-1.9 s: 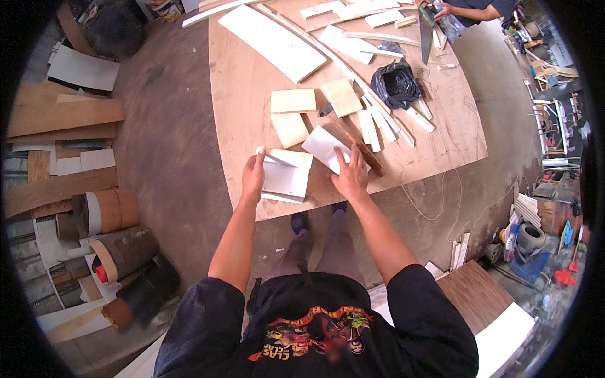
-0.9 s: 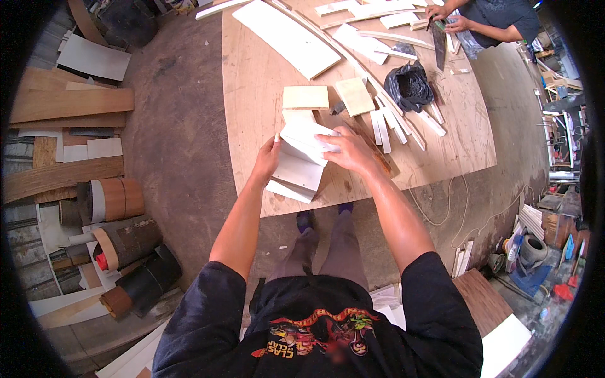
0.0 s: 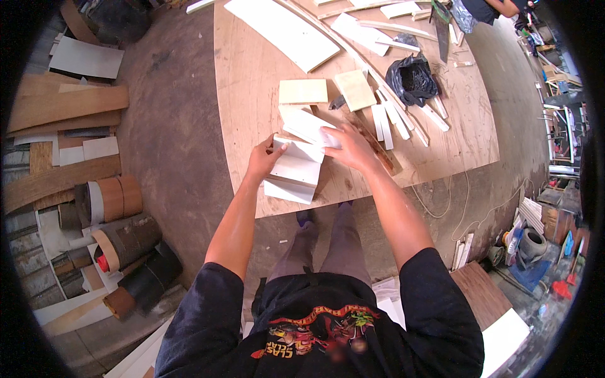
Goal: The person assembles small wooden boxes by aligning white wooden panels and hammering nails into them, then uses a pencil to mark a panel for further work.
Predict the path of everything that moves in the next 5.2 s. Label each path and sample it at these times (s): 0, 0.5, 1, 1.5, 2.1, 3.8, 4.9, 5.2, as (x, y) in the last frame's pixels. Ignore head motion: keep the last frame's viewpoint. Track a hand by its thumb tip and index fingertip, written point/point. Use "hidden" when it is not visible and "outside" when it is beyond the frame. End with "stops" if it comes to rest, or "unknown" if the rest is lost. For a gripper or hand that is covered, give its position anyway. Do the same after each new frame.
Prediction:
long white wooden panel: (311, 129) (333, 127) (389, 78) (412, 42) (408, 33) (317, 123) (326, 147) (330, 152)
partly assembled white wooden box: (295, 171) (306, 187) stops
black marking pencil: hidden hidden (433, 16) (433, 16) (427, 19) (359, 146) (365, 172) (371, 174)
left hand: (285, 144)/(277, 138) (330, 137)/(314, 135) (390, 82)/(388, 88) (411, 39)/(405, 47) (407, 29)/(403, 36) (264, 116)/(259, 107) (282, 131)/(291, 125) (282, 133)/(292, 129)
right hand: (325, 151)/(325, 129) (333, 148)/(340, 132) (402, 90)/(404, 84) (422, 42)/(424, 37) (414, 22)/(417, 23) (350, 128)/(354, 119) (361, 154)/(365, 145) (365, 157)/(370, 149)

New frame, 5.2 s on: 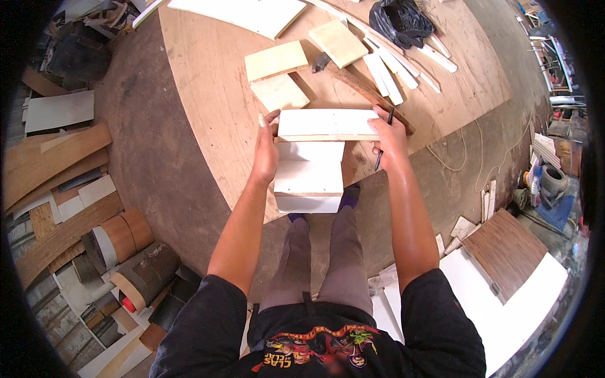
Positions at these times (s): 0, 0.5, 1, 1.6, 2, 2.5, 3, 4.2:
black marking pencil: (385, 139) (379, 138) (377, 140) (377, 140) (377, 140) (377, 141) (392, 154) (362, 177)
squarish plywood block: (280, 93) (268, 79) stops
left hand: (262, 117)/(275, 110) (260, 97)/(261, 98) (268, 121)/(284, 115) (271, 121)/(286, 118) (268, 122)/(285, 118) (261, 124)/(276, 114) (296, 155)/(292, 149) (326, 149)/(329, 128)
right hand: (372, 120)/(374, 110) (366, 119)/(369, 109) (365, 121)/(367, 112) (365, 122)/(369, 113) (364, 122)/(368, 113) (368, 114)/(366, 112) (414, 131)/(390, 136) (348, 164)/(355, 159)

